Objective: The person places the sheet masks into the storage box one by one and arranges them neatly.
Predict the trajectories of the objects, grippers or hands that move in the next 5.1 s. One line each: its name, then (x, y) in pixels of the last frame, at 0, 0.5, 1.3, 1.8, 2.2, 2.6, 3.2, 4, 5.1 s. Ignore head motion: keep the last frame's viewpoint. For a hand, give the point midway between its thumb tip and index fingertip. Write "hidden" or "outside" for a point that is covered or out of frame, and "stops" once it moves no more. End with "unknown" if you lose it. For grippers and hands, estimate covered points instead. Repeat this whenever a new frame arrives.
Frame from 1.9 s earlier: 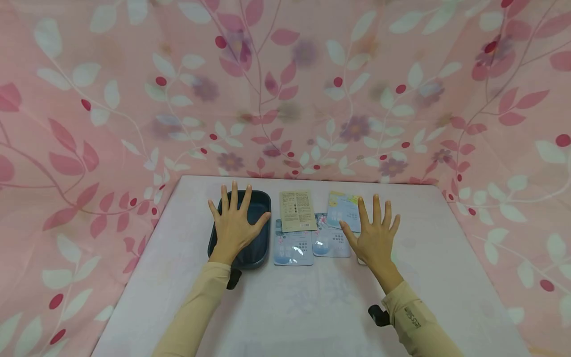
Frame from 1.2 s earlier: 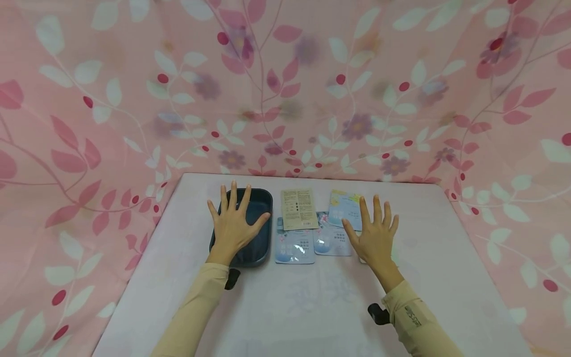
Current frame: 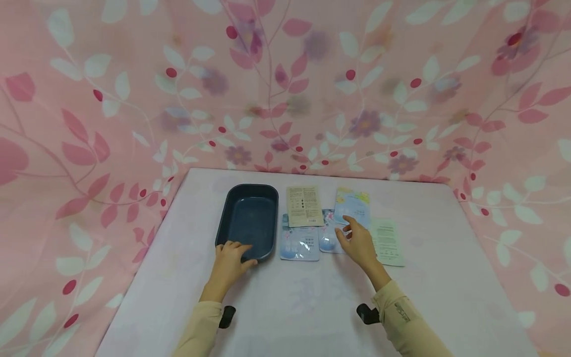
right hand: (338, 225) (332, 228) (325, 223) (319, 235) (320, 225) (320, 222) (315, 225) (315, 226) (308, 196)

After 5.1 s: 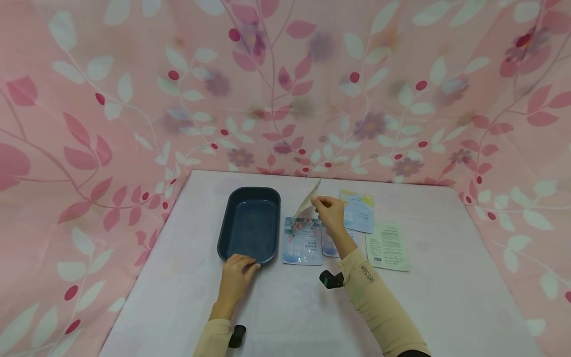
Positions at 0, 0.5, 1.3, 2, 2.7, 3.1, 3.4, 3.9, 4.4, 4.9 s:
beige sheet mask packet: (308, 199) (284, 197) (241, 211) (250, 221) (249, 230) stops
right hand: (311, 199) (291, 190) (246, 206) (260, 240) (267, 237) (283, 227) (307, 219) (353, 216) (372, 229) (368, 233)

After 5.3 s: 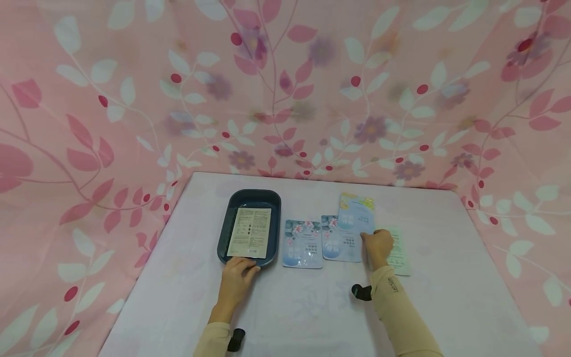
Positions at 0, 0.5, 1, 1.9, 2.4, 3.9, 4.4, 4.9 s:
blue and yellow sheet mask packet: (356, 214) (356, 215) (355, 208) (339, 208) (300, 208) (253, 228) (248, 233) (249, 235)
right hand: (369, 236) (370, 235) (370, 218) (347, 199) (307, 198) (257, 236) (257, 245) (281, 242)

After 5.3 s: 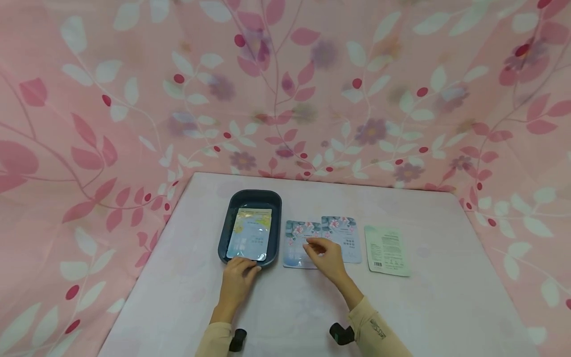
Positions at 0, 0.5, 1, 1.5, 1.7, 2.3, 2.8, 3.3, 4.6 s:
pale green sheet mask packet: (386, 251) (386, 251) (386, 251) (386, 251) (386, 250) (386, 250) (386, 247) (383, 238) (302, 216)
right hand: (305, 246) (367, 254) (412, 273) (404, 272) (402, 271) (401, 272) (406, 266) (402, 253) (309, 202)

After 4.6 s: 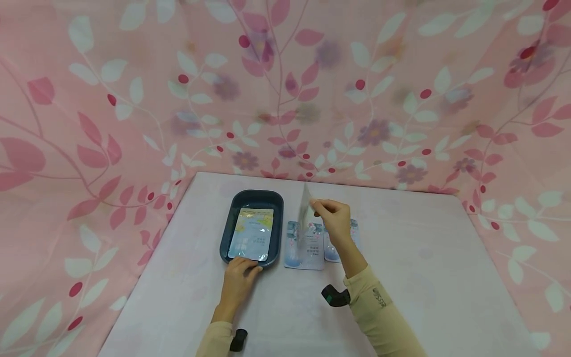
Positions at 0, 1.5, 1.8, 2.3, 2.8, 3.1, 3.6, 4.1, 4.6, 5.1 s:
pale green sheet mask packet: (303, 216) (265, 226) (269, 224) (255, 229) (251, 239) stops
right hand: (311, 203) (278, 223) (283, 224) (265, 244) (273, 239) (308, 239) (350, 252) (375, 268) (366, 268) (358, 266)

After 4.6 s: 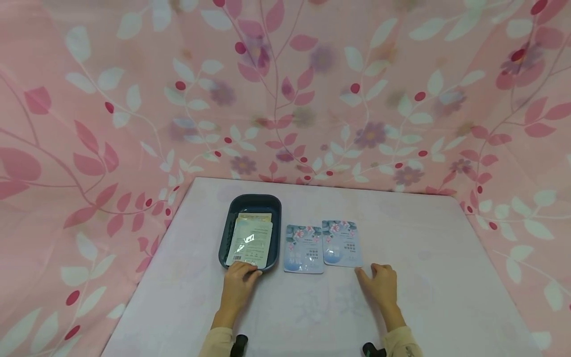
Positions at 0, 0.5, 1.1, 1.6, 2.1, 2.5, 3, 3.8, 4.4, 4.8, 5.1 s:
blue floral sheet mask packet: (342, 243) (342, 243) (341, 244) (340, 243) (339, 244) (339, 245) (338, 245) (338, 234) (340, 234) (328, 226) (306, 210)
right hand: (365, 270) (358, 269) (357, 270) (356, 268) (358, 268) (357, 270) (354, 270) (351, 249) (344, 234) (330, 221) (310, 206)

